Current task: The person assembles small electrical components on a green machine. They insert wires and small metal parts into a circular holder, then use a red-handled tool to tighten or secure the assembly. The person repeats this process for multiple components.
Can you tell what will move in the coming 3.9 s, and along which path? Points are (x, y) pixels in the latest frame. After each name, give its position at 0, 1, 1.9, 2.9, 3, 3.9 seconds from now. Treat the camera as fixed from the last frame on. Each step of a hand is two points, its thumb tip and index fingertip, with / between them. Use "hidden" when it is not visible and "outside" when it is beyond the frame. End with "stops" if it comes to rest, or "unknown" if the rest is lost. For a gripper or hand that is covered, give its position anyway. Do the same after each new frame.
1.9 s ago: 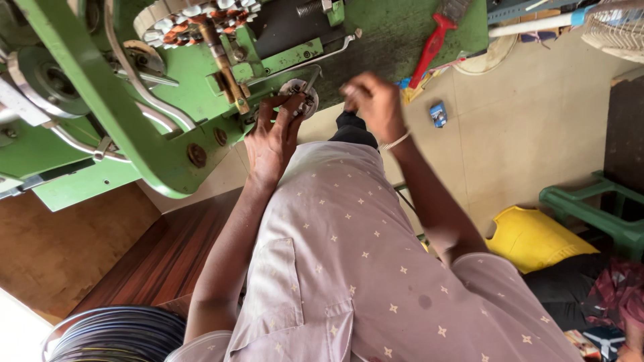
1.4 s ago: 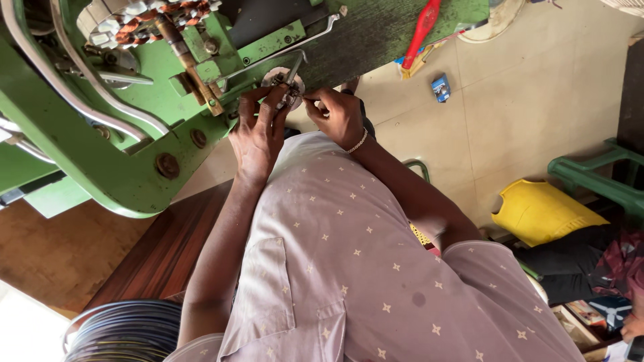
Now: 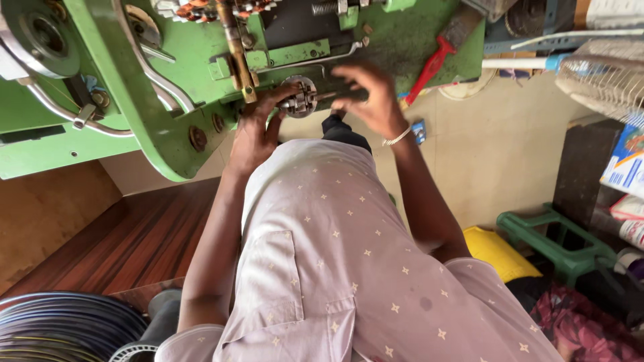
L-shaped Allen key: hidden (313, 66) (330, 71) (336, 66) stops
left hand: (289, 111)/(294, 85) (305, 113)/(293, 88) (306, 111)/(295, 85) (304, 100)/(287, 76) (305, 101)/(289, 77) (334, 101)/(326, 77)
right hand: (336, 103)/(340, 72) (325, 70)/(324, 62) (352, 70)/(347, 59) (324, 96)/(320, 91) (330, 86)/(328, 80) (361, 94)/(367, 91)

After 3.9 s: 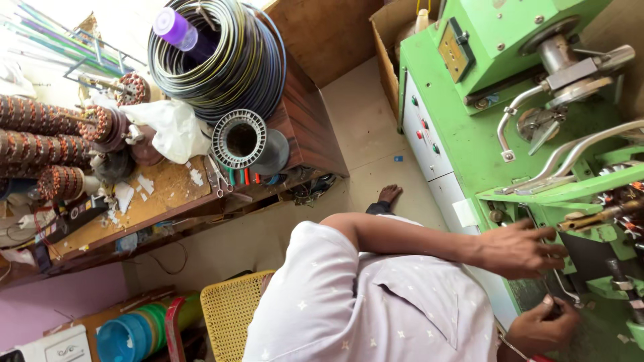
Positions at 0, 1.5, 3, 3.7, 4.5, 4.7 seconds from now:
circular metal holder with shaft: hidden (557, 218) (596, 221) stops
small brass pin: hidden (549, 231) (567, 248) (565, 246) (557, 251) (552, 247)
left hand: (537, 272)/(561, 260) (558, 219)/(558, 213) (570, 254)/(586, 235) (561, 246)/(566, 240) (559, 252)/(567, 242) (552, 248)/(551, 241)
right hand: (550, 295)/(553, 300) (544, 237)/(550, 239) (566, 258)/(573, 262) (621, 255)/(636, 262) (555, 262)/(561, 259) (552, 259)/(559, 255)

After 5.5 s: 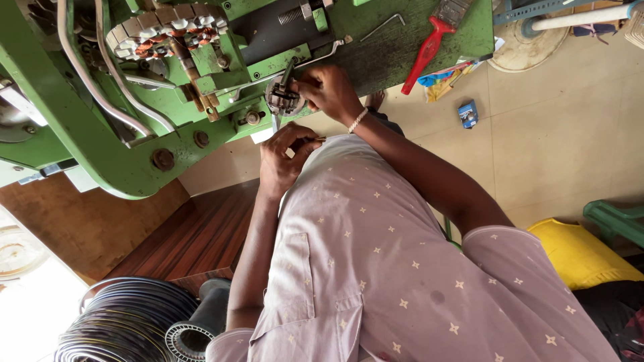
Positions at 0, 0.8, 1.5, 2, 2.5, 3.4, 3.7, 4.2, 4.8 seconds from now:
small brass pin: (319, 139) (316, 134) (282, 129) (283, 133) (278, 124) (303, 122) (319, 114) (308, 108) (303, 94)
left hand: (319, 141)/(313, 134) (316, 139)/(310, 132) (282, 134)/(276, 128) (281, 137)/(274, 130) (278, 128)/(272, 124) (291, 128)/(295, 121) (262, 108)/(294, 97) (282, 108)/(280, 91) (285, 107)/(274, 84)
right hand: (293, 87)/(300, 91) (297, 87)/(299, 83) (295, 84)/(294, 80) (297, 88)/(299, 83) (302, 88)/(301, 80) (311, 126)/(311, 120) (321, 116)/(326, 113) (314, 108)/(315, 104) (306, 98)/(310, 93)

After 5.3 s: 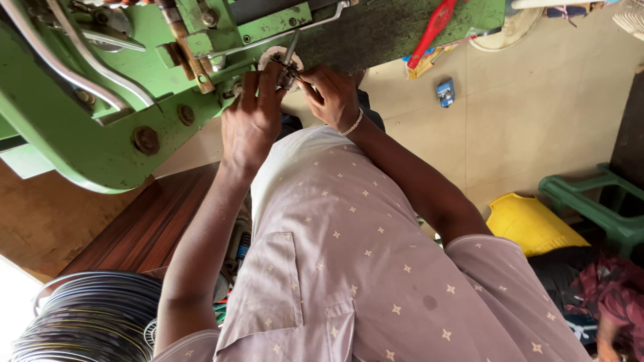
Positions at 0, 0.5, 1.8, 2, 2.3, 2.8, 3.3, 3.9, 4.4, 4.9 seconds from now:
left hand: (279, 85)/(272, 61) (285, 88)/(280, 63) (285, 99)/(269, 63) (286, 88)/(267, 65) (288, 86)/(269, 70) (288, 81)/(266, 70) (289, 84)/(263, 70) (297, 87)/(260, 59) (300, 83)/(274, 60) (303, 82)/(276, 57)
right hand: (298, 79)/(302, 72) (301, 79)/(303, 75) (396, 3)/outside outside (389, 2)/outside (300, 68)/(288, 48) (297, 62)/(296, 51) (299, 67)/(297, 54) (301, 71)/(301, 56) (301, 71)/(302, 56)

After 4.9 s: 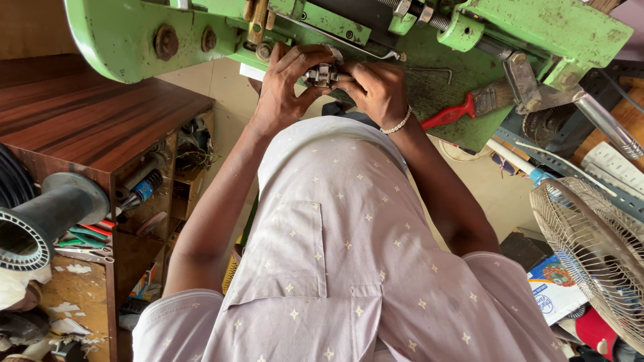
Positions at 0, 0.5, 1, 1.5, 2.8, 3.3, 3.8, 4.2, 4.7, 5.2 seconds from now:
circular metal holder with shaft: (322, 72) (327, 71) (323, 75) (320, 79) (316, 78) (328, 74) (335, 75) (334, 75) (327, 88) (330, 86)
L-shaped Allen key: (432, 69) (432, 69) (425, 68) (360, 106) (351, 92) (386, 78) (377, 77) (378, 77) (372, 89) (368, 86)
left hand: (334, 92)/(330, 56) (331, 90)/(331, 61) (329, 93)/(327, 62) (331, 96)/(326, 65) (327, 95)/(321, 65) (331, 97)/(335, 62) (335, 104)/(352, 55) (337, 105)/(353, 60) (336, 104)/(344, 67) (336, 103)/(346, 69)
right hand: (335, 81)/(345, 71) (445, 72)/(452, 56) (439, 72)/(447, 65) (377, 105)/(378, 98) (368, 89)/(362, 102) (396, 88)/(399, 77) (382, 86)/(384, 72) (383, 85)/(388, 74) (378, 105)/(386, 84) (392, 72)/(383, 86)

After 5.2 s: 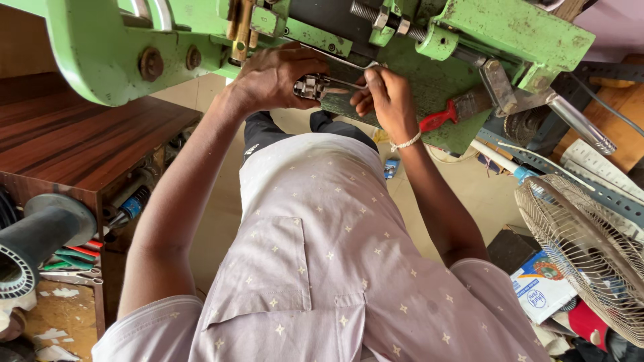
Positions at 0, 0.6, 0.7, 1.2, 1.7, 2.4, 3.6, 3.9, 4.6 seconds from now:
circular metal holder with shaft: (311, 86) (314, 77) (314, 76) (312, 74) (315, 72) (306, 75) (321, 75) (318, 75) (314, 76)
L-shaped Allen key: (348, 84) (347, 94) (347, 92) (343, 94) (345, 90) (337, 95) (333, 115) (329, 114) (333, 100)
left hand: (318, 103)/(326, 68) (312, 98)/(314, 63) (312, 96)/(316, 62) (317, 98)/(313, 59) (317, 92)/(318, 58) (315, 95)/(311, 59) (317, 97)/(324, 61) (317, 91)/(322, 55) (313, 94)/(320, 61)
right hand: (371, 70)/(363, 84) (362, 96)/(365, 93) (359, 97)/(363, 94) (355, 99)/(362, 97) (358, 99)/(363, 93) (360, 80)/(355, 106) (336, 92)/(331, 95) (330, 109)/(331, 93) (324, 85)/(344, 57)

